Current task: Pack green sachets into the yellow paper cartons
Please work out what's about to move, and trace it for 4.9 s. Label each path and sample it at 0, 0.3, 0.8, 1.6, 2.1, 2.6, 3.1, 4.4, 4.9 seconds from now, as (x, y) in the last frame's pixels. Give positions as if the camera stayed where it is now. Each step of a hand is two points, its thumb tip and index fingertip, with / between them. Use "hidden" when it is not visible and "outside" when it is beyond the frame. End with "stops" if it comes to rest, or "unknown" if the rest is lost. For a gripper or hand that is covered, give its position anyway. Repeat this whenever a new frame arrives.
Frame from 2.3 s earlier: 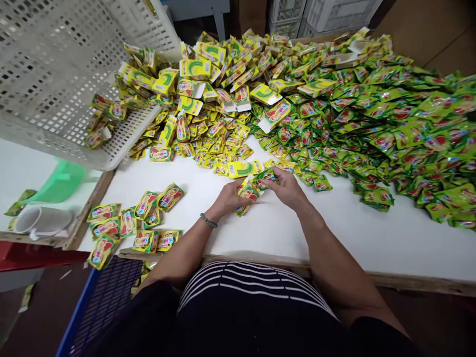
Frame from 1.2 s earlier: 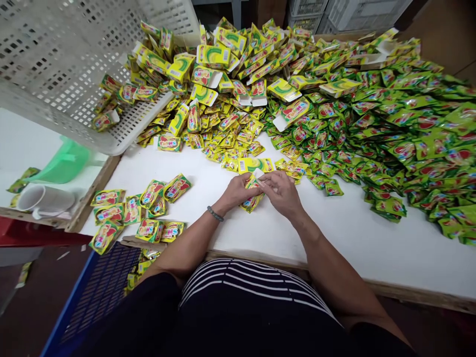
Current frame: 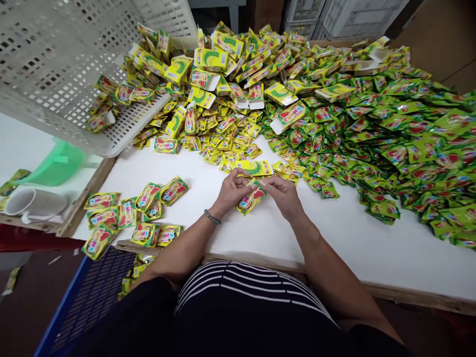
yellow paper carton: (251, 198) (254, 196) (252, 197) (246, 197) (248, 196) (188, 206) stops
yellow paper carton: (254, 168) (254, 168) (254, 168) (254, 168) (254, 168) (258, 167) hidden (259, 179) (261, 179)
green sachet bunch: hidden hidden hidden hidden hidden hidden (308, 168) (294, 174) (297, 171)
left hand: (261, 187)/(248, 177) (261, 187)/(251, 177) (262, 190)/(257, 180) (256, 183)/(253, 176) (255, 182)/(248, 172) (251, 172)/(247, 165) (289, 168)/(283, 168) (262, 190)/(264, 167) (267, 187)/(259, 183)
right hand: (262, 183)/(260, 187) (261, 184)/(256, 180) (264, 184)/(260, 182) (260, 189)/(252, 185) (264, 180)/(255, 174) unknown

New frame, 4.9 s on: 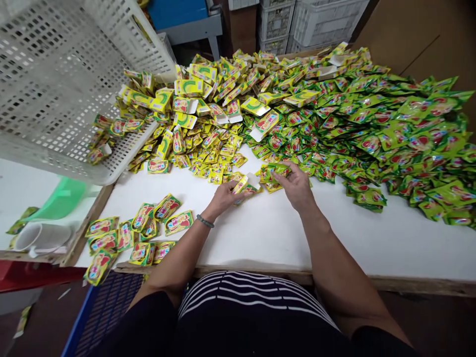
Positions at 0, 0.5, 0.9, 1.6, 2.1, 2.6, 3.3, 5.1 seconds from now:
yellow paper carton: (245, 187) (250, 201) (247, 203) (244, 205) (239, 198) (242, 201) (240, 203) (179, 214)
green sachet bunch: (276, 176) (265, 189) (258, 186) hidden hidden hidden hidden hidden
left hand: (251, 193)/(245, 191) (256, 198)/(250, 192) (257, 200)/(254, 193) (253, 201)/(250, 193) (244, 190)/(238, 180) (248, 194)/(238, 183) (242, 187)/(237, 181) (265, 184)/(256, 180)
right hand: (271, 173)/(273, 166) (265, 188)/(261, 184) (260, 186)/(258, 182) (250, 193)/(246, 197) (246, 189)/(242, 187) stops

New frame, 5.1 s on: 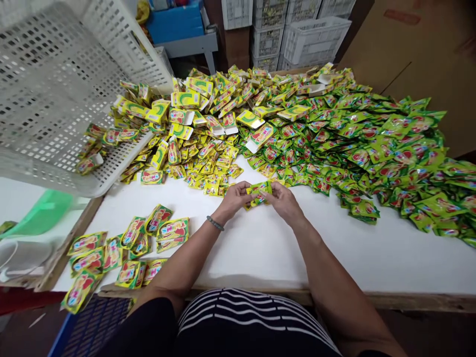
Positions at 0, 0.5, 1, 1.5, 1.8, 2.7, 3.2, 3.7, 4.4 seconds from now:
yellow paper carton: (261, 137) (260, 134) (257, 172) (240, 191) (243, 206) (251, 211) (244, 215) (245, 212) (242, 210)
green sachet bunch: (259, 192) (272, 187) (272, 191) (255, 203) (256, 206) (263, 198) (252, 200) hidden hidden
left hand: (263, 198)/(253, 193) (263, 146)/(253, 138) (248, 178)/(248, 176) (246, 194)/(238, 184) (249, 200)/(238, 193) (259, 219)/(257, 200) (259, 214)/(255, 205) (254, 205)/(247, 194) (251, 203)/(240, 191)

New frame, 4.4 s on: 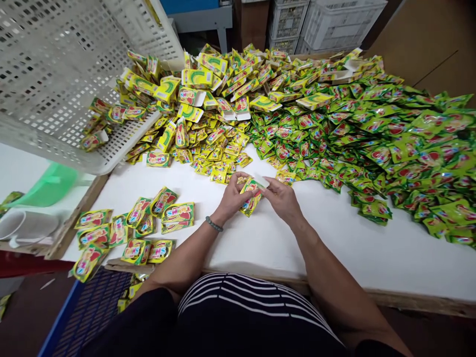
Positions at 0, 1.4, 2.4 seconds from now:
yellow paper carton: (251, 197) (215, 196) (194, 189)
left hand: (260, 191)/(248, 179) (227, 188)/(224, 181) (275, 177)/(265, 173)
right hand: (260, 187)/(257, 181) (287, 173)/(284, 156) (279, 175)/(276, 170)

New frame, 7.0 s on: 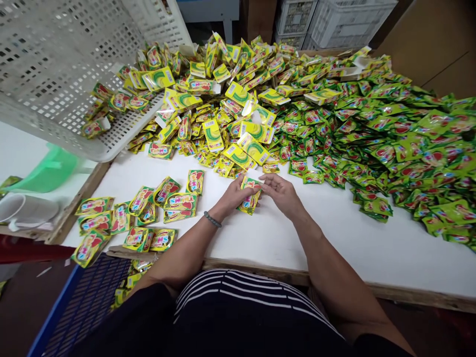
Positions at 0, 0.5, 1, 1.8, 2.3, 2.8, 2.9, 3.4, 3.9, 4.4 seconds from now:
yellow paper carton: (250, 195) (250, 188) (248, 193) (251, 199) (245, 197) (178, 183) (167, 185) stops
green sachet bunch: (298, 167) (298, 167) (298, 167) (298, 167) (298, 167) (299, 166) (297, 166) (292, 173) (291, 175) (273, 179)
left hand: (263, 188)/(255, 182) (261, 189)/(249, 169) (261, 193)/(249, 176) (261, 191)/(249, 178) (253, 180)/(244, 174) (199, 182)/(196, 177) (215, 177)/(212, 175) (279, 186)/(276, 179) (264, 176)/(258, 174) (267, 181)/(263, 172)
right hand: (261, 183)/(259, 179) (264, 180)/(262, 176) (259, 184)/(256, 174) (260, 186)/(258, 182) (252, 188)/(248, 180) (307, 165)/(300, 163) (298, 167)/(293, 166) (288, 174)/(293, 172) (287, 169)/(290, 170) (271, 179)/(277, 173)

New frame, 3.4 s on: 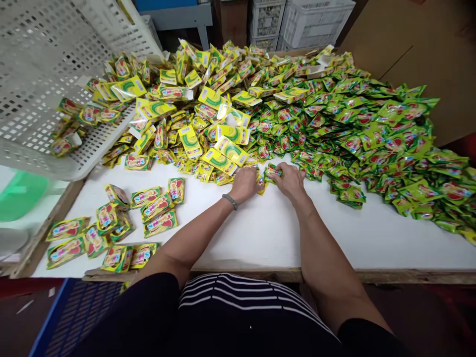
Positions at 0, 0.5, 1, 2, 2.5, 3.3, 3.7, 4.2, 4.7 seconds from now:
yellow paper carton: (220, 162) (220, 162) (220, 162) (238, 179) (239, 200) (236, 202) (235, 202) (231, 203) (235, 196)
green sachet bunch: (272, 174) (268, 176) (251, 183) (267, 170) (256, 184) (244, 186) hidden hidden hidden
left hand: (262, 187)/(257, 181) (245, 180)/(238, 178) (246, 184)/(242, 176) (239, 179)/(233, 170) (248, 196)/(245, 190) (248, 200)/(244, 190) (245, 193)/(239, 182) (240, 188)/(233, 181) (236, 184)/(230, 177)
right hand: (269, 174)/(274, 172) (265, 171)/(269, 171) (251, 182)/(257, 175) (262, 169)/(264, 164) (250, 181)/(251, 173) (244, 184)/(247, 185) (240, 185)/(241, 177) (237, 187)/(239, 194) (241, 184)/(236, 179)

